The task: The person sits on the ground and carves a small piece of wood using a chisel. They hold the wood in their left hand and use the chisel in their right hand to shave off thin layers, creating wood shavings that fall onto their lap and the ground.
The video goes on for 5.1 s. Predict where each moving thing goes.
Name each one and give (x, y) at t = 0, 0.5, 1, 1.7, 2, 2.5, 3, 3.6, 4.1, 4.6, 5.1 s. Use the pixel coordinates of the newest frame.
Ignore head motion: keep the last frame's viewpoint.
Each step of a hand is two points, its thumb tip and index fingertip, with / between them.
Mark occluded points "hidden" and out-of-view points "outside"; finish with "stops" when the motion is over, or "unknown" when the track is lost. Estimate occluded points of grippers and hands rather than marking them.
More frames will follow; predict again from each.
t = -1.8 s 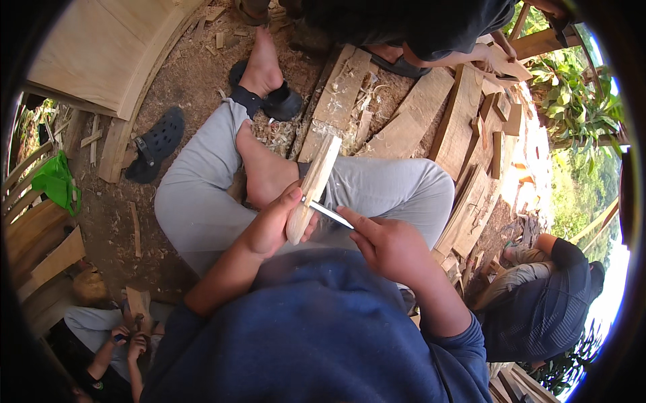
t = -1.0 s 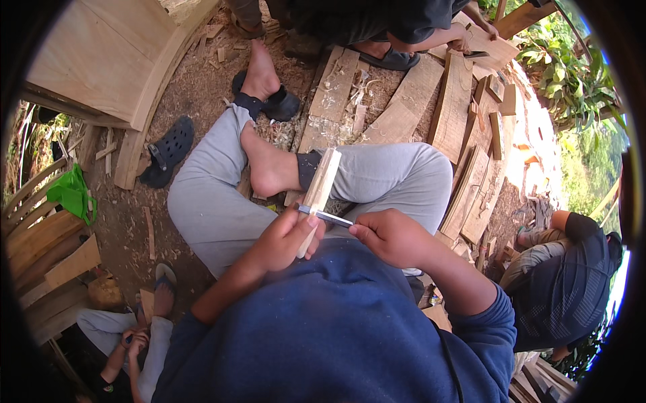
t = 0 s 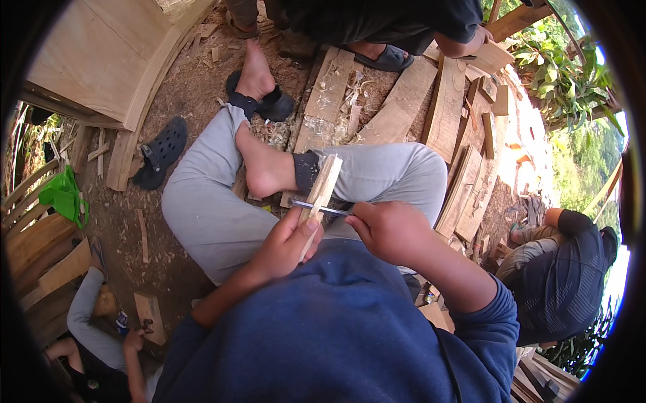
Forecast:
small pale piece of wood: (318, 201) (320, 198) (309, 187) (303, 195) (308, 201) (303, 192) (310, 177) (311, 162) (313, 159) stops
blue-handled chisel: (348, 214) (351, 214) (373, 145) (432, 152) (355, 191) (346, 209) (352, 210) (347, 196) (349, 191) (342, 185) (350, 187)
left hand: (314, 221)/(323, 218) (317, 221)/(323, 199) (309, 213)/(310, 190) (296, 201)/(310, 190) (300, 208)/(313, 195) (298, 204)/(306, 184) (300, 166)/(311, 163) (316, 170)/(302, 147) (319, 170)/(306, 149) (321, 174)/(309, 152) (323, 169)/(309, 153)
right hand: (350, 221)/(364, 224) (351, 216)/(366, 236) (368, 164)/(380, 172) (421, 174)/(428, 153) (345, 206)/(347, 195) (350, 220)/(347, 222) (359, 220)/(347, 193) (353, 205)/(342, 184) (354, 198)/(343, 181) (345, 189)/(336, 171) (353, 190)/(344, 181)

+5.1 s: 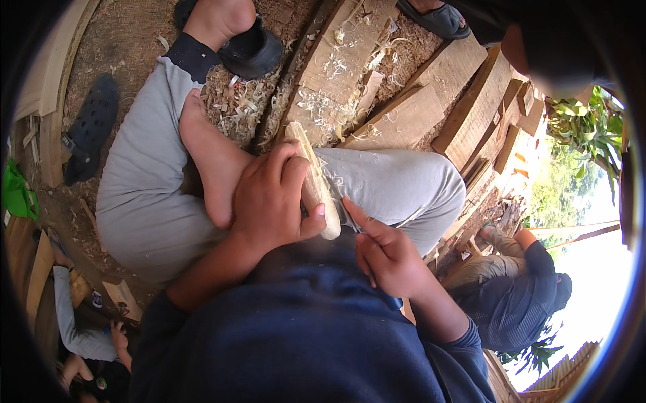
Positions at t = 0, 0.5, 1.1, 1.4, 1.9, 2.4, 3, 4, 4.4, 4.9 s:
blue-handled chisel: (355, 228) (349, 226) (345, 220) (341, 209) (342, 211) (340, 203) (358, 231) (347, 207) stops
right hand: (361, 239)/(347, 208) (352, 240)/(340, 206) (350, 228)/(336, 198) (346, 218)/(333, 190) (349, 217)/(334, 188) (336, 181)/(321, 156) (367, 244)/(350, 211) (351, 214)/(341, 182) stops

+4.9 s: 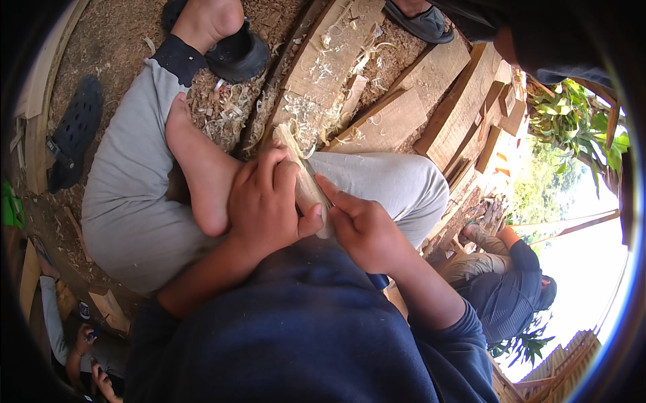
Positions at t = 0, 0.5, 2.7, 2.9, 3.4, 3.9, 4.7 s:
small pale piece of wood: (305, 182) (295, 185) (290, 173) stops
blue-handled chisel: (331, 208) (348, 197) (318, 143) (323, 136) (322, 127) (321, 135) (320, 132)
left hand: (322, 203)/(295, 163) (293, 207)/(296, 161) (311, 220)/(285, 180) (310, 218)/(282, 181) stops
right hand: (336, 214)/(324, 182) (357, 208)/(348, 190) (325, 153)/(322, 138) (328, 146)/(328, 137) (327, 139)/(332, 127) (330, 145)/(333, 145) (324, 142)/(326, 137)

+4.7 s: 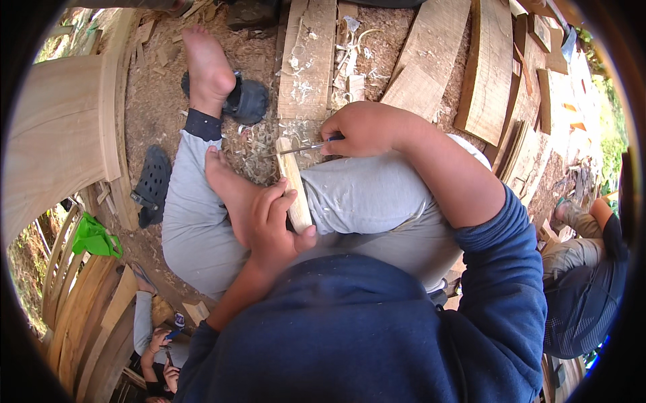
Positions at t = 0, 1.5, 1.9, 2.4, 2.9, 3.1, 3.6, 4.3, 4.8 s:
small pale piece of wood: (294, 185) (294, 181) (292, 181) (295, 180) (300, 179) (300, 178) (300, 177) stops
blue-handled chisel: (325, 144) (323, 103) (307, 108) (315, 114) (346, 187) (331, 203) (335, 202) (323, 173) (334, 185)
left hand: (317, 224)/(291, 194) (310, 199)/(264, 162) (307, 198)/(286, 170) (312, 198)/(290, 170) (320, 199)/(295, 170) (326, 202)/(294, 167) (326, 202)/(295, 177) (311, 191)/(298, 176) (307, 192)/(294, 175)
right hand: (328, 153)/(337, 146) (326, 110)/(334, 101) (320, 110)/(326, 99) (324, 120)/(331, 120) (358, 215)/(344, 175) (343, 225)/(332, 185) (347, 226)/(332, 190) (330, 192)/(323, 160) (341, 207)/(334, 172)

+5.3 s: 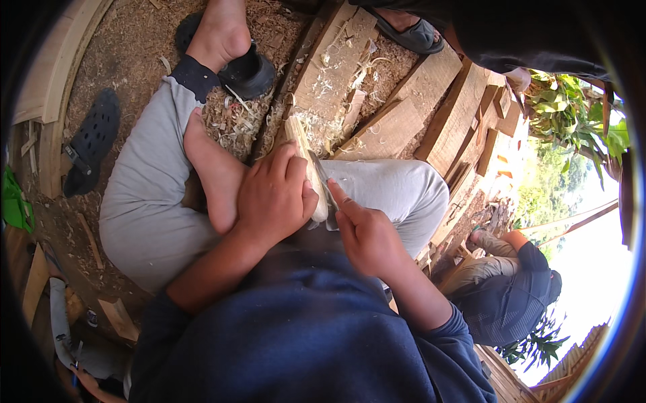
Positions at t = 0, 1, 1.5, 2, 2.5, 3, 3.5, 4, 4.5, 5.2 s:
blue-handled chisel: (334, 204) (342, 225) (335, 214) (331, 211) (332, 209) (326, 212) (361, 193) (366, 201) (345, 200) (347, 200)
left hand: (304, 184)/(303, 162) (303, 184)/(298, 164) (303, 184)/(299, 164) (300, 182)/(300, 161) (303, 181)/(298, 163) (303, 179)/(297, 149) (301, 177)/(306, 152) (305, 158)/(300, 156) (309, 194)/(296, 172) (329, 195)/(317, 176)
right hand: (341, 218)/(336, 185) (349, 248)/(344, 210) (345, 240)/(340, 201) (340, 234)/(335, 195) (344, 234)/(337, 197) (336, 231)/(332, 191) (363, 212)/(363, 183) (380, 209)/(372, 195) (362, 228)/(350, 194) (355, 220)/(346, 186)

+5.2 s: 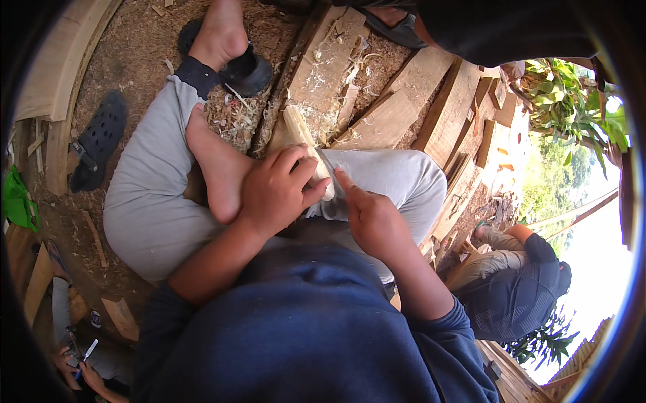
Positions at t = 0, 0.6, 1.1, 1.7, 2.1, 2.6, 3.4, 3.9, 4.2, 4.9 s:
blue-handled chisel: (343, 186) (351, 183) (345, 184) (352, 186) (346, 186) (345, 183) (337, 179) (327, 158) (325, 131) (341, 181)
right hand: (351, 205)/(342, 172) (355, 197)/(348, 167) (352, 199)/(344, 170) (360, 203)/(348, 177) (353, 199)/(343, 170) (351, 195)/(341, 166) (342, 190)/(335, 165) (331, 172)/(329, 143) (326, 141)/(320, 116) (353, 204)/(346, 168)

